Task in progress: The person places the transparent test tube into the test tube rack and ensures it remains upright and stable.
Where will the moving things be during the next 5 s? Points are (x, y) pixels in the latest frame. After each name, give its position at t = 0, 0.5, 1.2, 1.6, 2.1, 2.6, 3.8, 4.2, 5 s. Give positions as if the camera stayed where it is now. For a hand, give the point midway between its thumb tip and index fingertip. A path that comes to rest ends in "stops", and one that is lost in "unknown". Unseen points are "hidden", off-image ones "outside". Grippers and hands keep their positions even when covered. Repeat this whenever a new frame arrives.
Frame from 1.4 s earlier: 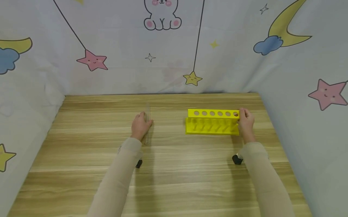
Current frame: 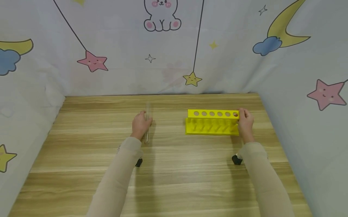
transparent test tube: (147, 122) (146, 117) (146, 112) (147, 110) (147, 108) (148, 105) (154, 101) (157, 100) (165, 97)
left hand: (146, 114) (145, 109) (144, 105) (145, 104) (146, 102) (147, 100) (153, 96) (156, 96) (164, 94)

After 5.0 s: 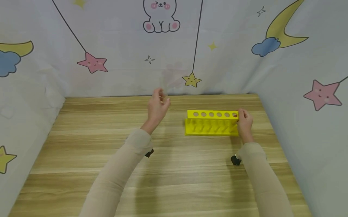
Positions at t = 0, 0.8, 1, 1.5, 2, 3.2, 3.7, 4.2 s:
transparent test tube: (165, 98) (173, 96) (175, 95) (178, 95) (183, 93) (194, 92) (197, 93) (197, 95)
left hand: (163, 95) (171, 92) (172, 93) (176, 92) (180, 90) (192, 91) (195, 91) (195, 93)

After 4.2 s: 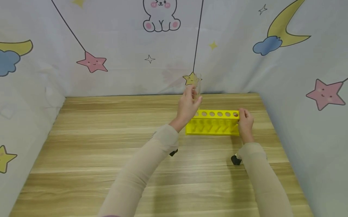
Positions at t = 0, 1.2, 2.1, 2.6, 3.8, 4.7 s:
transparent test tube: (197, 95) (198, 102) (198, 107) (198, 109) (197, 112) (197, 112)
left hand: (195, 92) (197, 99) (196, 103) (196, 105) (196, 106) (195, 108)

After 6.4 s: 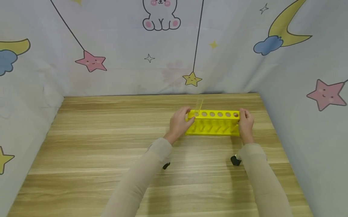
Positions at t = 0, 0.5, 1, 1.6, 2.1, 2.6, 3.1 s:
left hand: (190, 114) (185, 114) (180, 115) (176, 117) (170, 118) (166, 119) (161, 120)

